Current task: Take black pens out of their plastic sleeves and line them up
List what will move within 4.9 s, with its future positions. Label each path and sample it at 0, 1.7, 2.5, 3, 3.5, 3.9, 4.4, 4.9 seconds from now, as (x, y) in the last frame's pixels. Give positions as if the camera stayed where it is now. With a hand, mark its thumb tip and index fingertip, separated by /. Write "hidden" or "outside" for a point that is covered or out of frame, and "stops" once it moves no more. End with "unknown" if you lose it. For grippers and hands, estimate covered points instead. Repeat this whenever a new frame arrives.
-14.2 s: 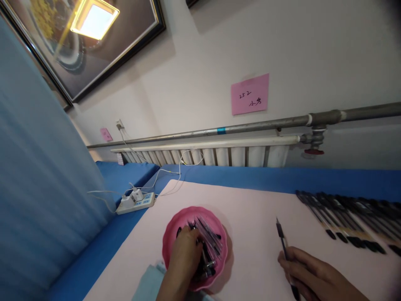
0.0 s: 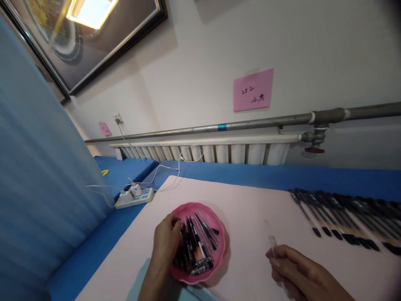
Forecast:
pen with clear barrel: hidden hidden hidden (248, 275) (248, 275) (249, 273) (275, 245) (274, 253)
black ink refill: hidden (212, 229) (212, 230) (213, 230) (214, 232) (223, 240) hidden hidden
small black pen end cap: hidden hidden hidden hidden hidden hidden (268, 298) (260, 266)
left hand: (177, 220)/(180, 223) (205, 217)/(202, 218) (204, 217)/(203, 219) (206, 219)/(205, 221) (207, 220)/(205, 221) (220, 231)/(219, 235) (262, 298)/(273, 297) (266, 269)/(258, 269)

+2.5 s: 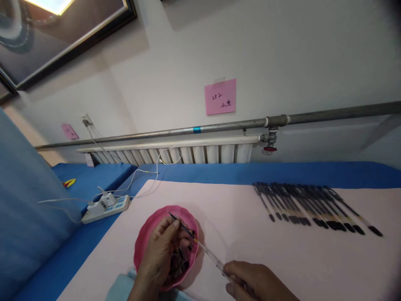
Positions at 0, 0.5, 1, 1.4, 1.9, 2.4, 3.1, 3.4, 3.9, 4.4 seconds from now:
pen with clear barrel: hidden (220, 268) (220, 268) (222, 266) (242, 235) (240, 243) (266, 247) (265, 246) (266, 249) (261, 246)
black ink refill: (187, 231) (188, 231) (189, 233) (197, 239) hidden hidden hidden hidden hidden hidden
small black pen end cap: hidden hidden hidden hidden (237, 285) (229, 257) (225, 251) (228, 255) (230, 261) (229, 257)
left hand: (180, 219)/(179, 221) (181, 221)/(181, 222) (182, 221)/(182, 223) (194, 231)/(194, 235) (233, 286)/(242, 283) (233, 259)/(228, 260) (227, 250)/(221, 250) (228, 255)/(224, 254) (229, 256)/(226, 259) (230, 257)/(226, 258)

